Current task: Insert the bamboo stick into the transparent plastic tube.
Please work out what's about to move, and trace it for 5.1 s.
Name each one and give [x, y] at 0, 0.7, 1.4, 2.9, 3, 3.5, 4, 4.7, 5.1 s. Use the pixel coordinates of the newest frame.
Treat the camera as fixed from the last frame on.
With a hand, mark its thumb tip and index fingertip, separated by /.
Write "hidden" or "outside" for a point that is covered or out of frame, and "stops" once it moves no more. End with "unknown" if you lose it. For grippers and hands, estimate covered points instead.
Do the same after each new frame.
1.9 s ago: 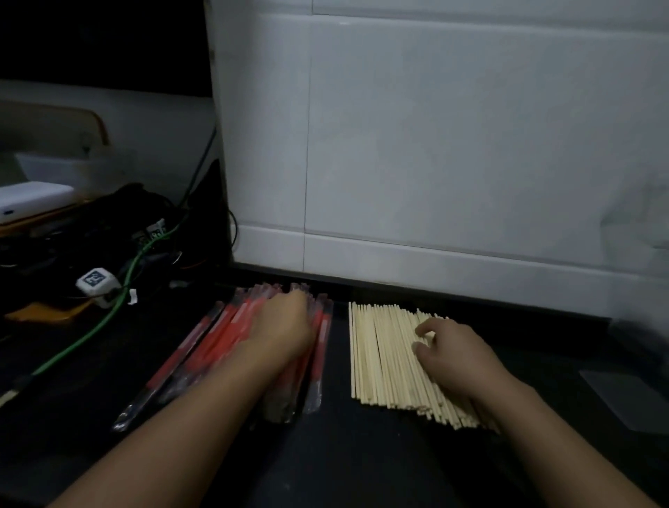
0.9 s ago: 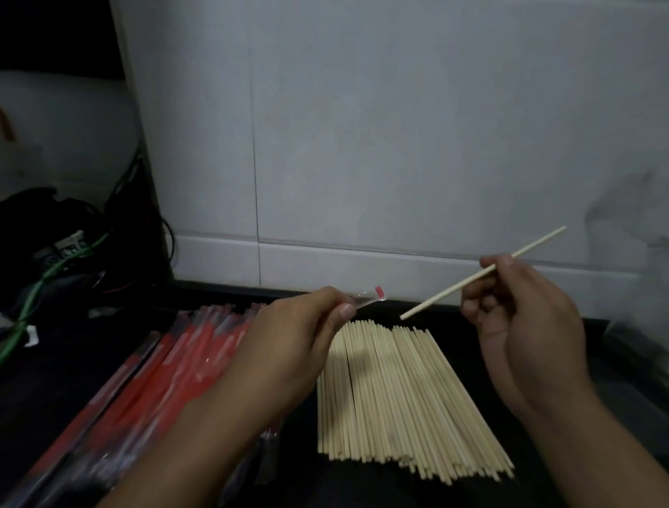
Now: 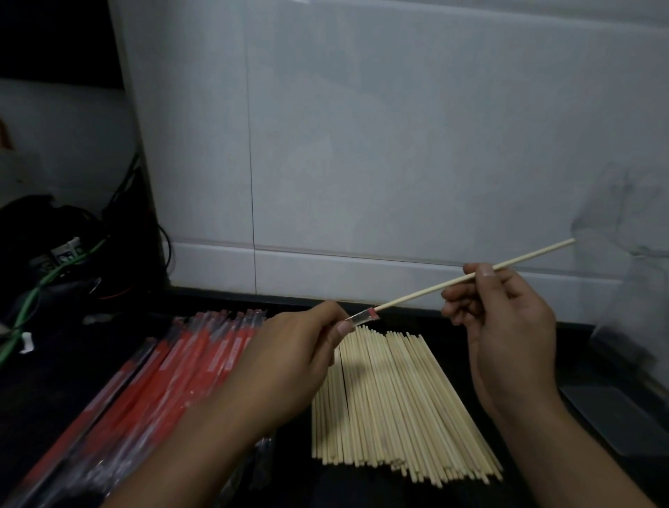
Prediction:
clear plastic sleeve with red print: [358, 318] [359, 317] [356, 316] [341, 310] [344, 314] [353, 322] [354, 325] [357, 329] [358, 332]
bamboo stick: [474, 275] [466, 280] [392, 306] [343, 314] [347, 317] [356, 327] [356, 329] [356, 335] [357, 336]
bamboo stick: hidden hidden hidden [422, 287] [469, 285] [478, 295] [474, 298] [478, 303] [482, 302]
left hand: [350, 322]/[352, 332] [350, 323]/[361, 331] [347, 323]/[350, 332] [330, 317]/[337, 326] [333, 321]/[342, 331] [340, 329]/[351, 337] [341, 330]/[350, 339] [345, 332]/[354, 332] [346, 335]/[355, 332]
right hand: [484, 266]/[463, 269] [479, 270]/[458, 273] [448, 300]/[468, 250] [450, 300]/[414, 281] [479, 271]/[460, 276] [555, 269]/[517, 283] [545, 271]/[508, 284] [548, 267]/[509, 287] [558, 269]/[519, 287]

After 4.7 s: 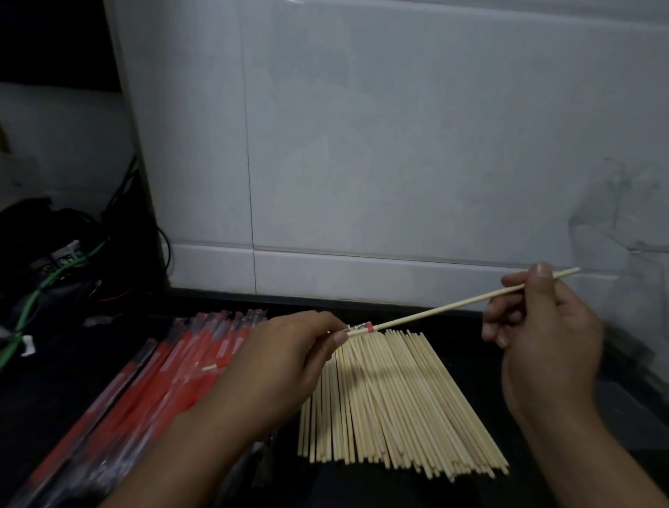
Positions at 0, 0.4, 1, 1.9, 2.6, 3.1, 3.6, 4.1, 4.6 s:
bamboo stick: [476, 300] [480, 299] [472, 301] [470, 302] [465, 390] [400, 399] [473, 293] [472, 298] [474, 299]
right hand: [545, 263]/[506, 283] [554, 265]/[516, 283] [540, 266]/[505, 281] [533, 263]/[499, 280] [442, 291]/[412, 307] [397, 309]/[363, 319] [548, 265]/[509, 277] [542, 266]/[498, 281] [546, 268]/[506, 282]

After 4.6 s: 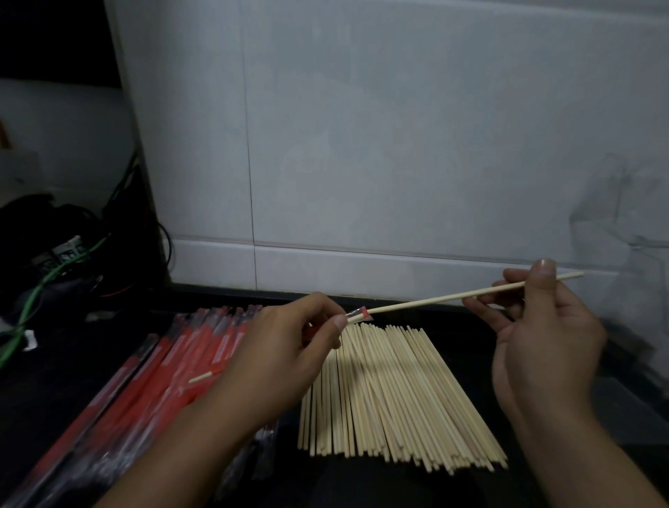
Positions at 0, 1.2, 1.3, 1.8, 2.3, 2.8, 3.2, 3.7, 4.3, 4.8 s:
clear plastic sleeve with red print: [353, 314] [351, 321] [348, 322] [350, 328] [364, 342] [437, 345] [519, 405] [492, 374] [502, 385] [512, 397]
bamboo stick: [353, 319] [355, 325] [353, 325] [386, 322] [366, 343] [433, 337] [512, 401] hidden hidden hidden
bamboo stick: [475, 293] [354, 320] [352, 320] [386, 316] [363, 339] [427, 337] [516, 401] hidden hidden hidden
clear plastic sleeve with red print: hidden hidden hidden hidden hidden hidden hidden hidden [314, 293] [346, 333]
left hand: [345, 320]/[351, 325] [346, 323]/[351, 327] [347, 323]/[352, 326] [354, 331]/[357, 326] [365, 346]/[364, 351] [444, 327]/[436, 354] [280, 346]/[281, 359] [255, 335]/[245, 329] [298, 293]/[304, 297] [350, 327]/[346, 326]
right hand: [546, 262]/[507, 276] [376, 332]/[363, 302] [360, 339]/[352, 302] [410, 308]/[403, 308] [450, 291]/[431, 307] [434, 303]/[420, 315] [491, 370]/[505, 388] [487, 372]/[482, 368] [428, 339]/[419, 343] [367, 312]/[359, 314]

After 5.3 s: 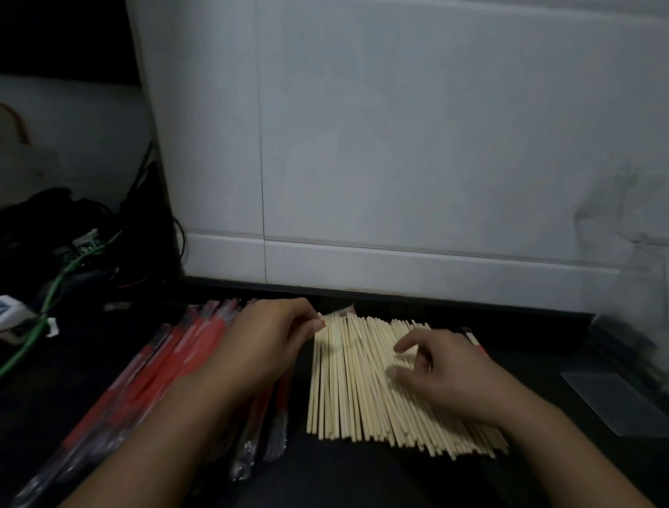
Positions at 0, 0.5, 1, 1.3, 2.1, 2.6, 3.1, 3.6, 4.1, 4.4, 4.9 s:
clear plastic sleeve with red print: [334, 315] [337, 318] [336, 303] [338, 301] [347, 312] [349, 314] [345, 311] [339, 309] [348, 315] [351, 320] [352, 325]
bamboo stick: hidden [386, 358] [441, 275] [469, 284] [450, 289] [379, 306] [346, 314] [340, 312] [348, 320] [350, 325] [351, 329]
bamboo stick: hidden hidden hidden hidden hidden hidden hidden [364, 358] [450, 283] [439, 286] [422, 294]
left hand: [322, 319]/[325, 320] [327, 317]/[341, 310] [325, 307]/[329, 316] [326, 308]/[333, 316] [336, 319]/[347, 317] [338, 321]/[347, 319] [334, 316]/[341, 318] [328, 315]/[335, 317] [336, 322]/[345, 323] [340, 326]/[349, 325] [344, 329]/[352, 327]
right hand: [384, 366]/[389, 345] [392, 374]/[372, 346] [458, 293]/[423, 261] [445, 280]/[445, 267] [497, 267]/[471, 278] [426, 296]/[451, 259] [350, 356]/[350, 309] [353, 368]/[352, 339] [423, 293]/[415, 285] [415, 296]/[406, 288] [391, 310]/[384, 300]

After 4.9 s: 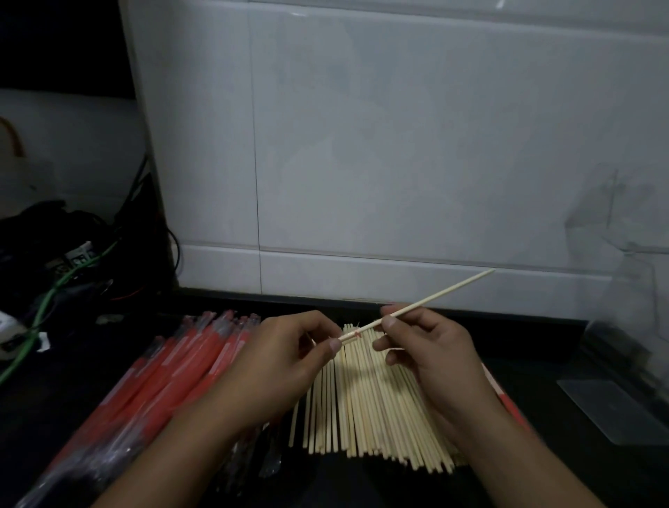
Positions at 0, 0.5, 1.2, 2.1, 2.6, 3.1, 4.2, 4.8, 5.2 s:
clear plastic sleeve with red print: [347, 336] [345, 334] [349, 342] [347, 340] [393, 331] [514, 406] [513, 400] stops
bamboo stick: [346, 340] [345, 339] [352, 345] [349, 342] [394, 333] [512, 406] hidden hidden hidden
bamboo stick: [416, 305] [383, 317] [351, 340] [348, 337] [389, 330] [515, 406] hidden hidden hidden
clear plastic sleeve with red print: hidden hidden hidden hidden hidden hidden [285, 319] [331, 320] [336, 319]
bamboo stick: hidden hidden hidden hidden hidden hidden [376, 379] [426, 301] [466, 294]
left hand: [339, 341]/[347, 338] [338, 340]/[345, 338] [347, 345]/[353, 342] [343, 341]/[346, 349] [335, 312]/[341, 332] [299, 337]/[284, 345] [283, 320]/[275, 332] [327, 321]/[323, 325] [325, 322]/[325, 329]
right hand: [386, 321]/[379, 311] [426, 320]/[456, 269] [364, 335]/[356, 339] [422, 297]/[399, 299] [416, 301]/[401, 314] [484, 368]/[491, 376] [369, 373]/[357, 357] [430, 298]/[414, 296] [478, 285]/[460, 287]

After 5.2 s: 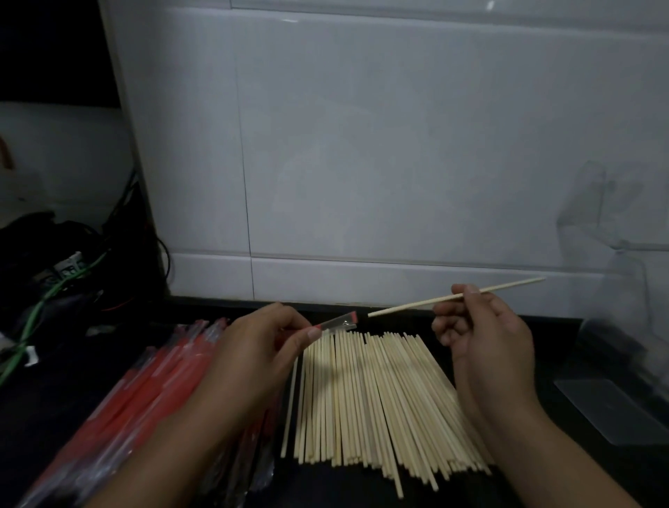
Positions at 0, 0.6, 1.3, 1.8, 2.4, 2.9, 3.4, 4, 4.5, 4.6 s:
clear plastic sleeve with red print: [327, 325] [332, 329] [326, 323] [326, 324] [295, 322] [313, 292] [345, 315] [350, 326] [346, 330] [347, 331]
bamboo stick: [457, 296] [439, 301] [335, 324] [330, 327] [296, 326] [319, 282] [346, 318] [352, 329] stops
bamboo stick: hidden hidden hidden hidden hidden [406, 304] [469, 287] [434, 299] [354, 325] [350, 326]
left hand: [316, 329]/[315, 335] [323, 333]/[324, 337] [317, 330]/[318, 336] [319, 330]/[320, 334] [293, 250]/[302, 256] [316, 281]/[318, 286] [332, 322]/[336, 328] [338, 330]/[343, 336] stops
right hand: [469, 287]/[451, 289] [447, 292]/[429, 294] [399, 334]/[398, 282] [388, 357]/[377, 338] [365, 398]/[345, 361] [401, 318]/[399, 301] [505, 274]/[493, 281] [466, 282]/[453, 292] [416, 322]/[410, 284] [396, 335]/[384, 296]

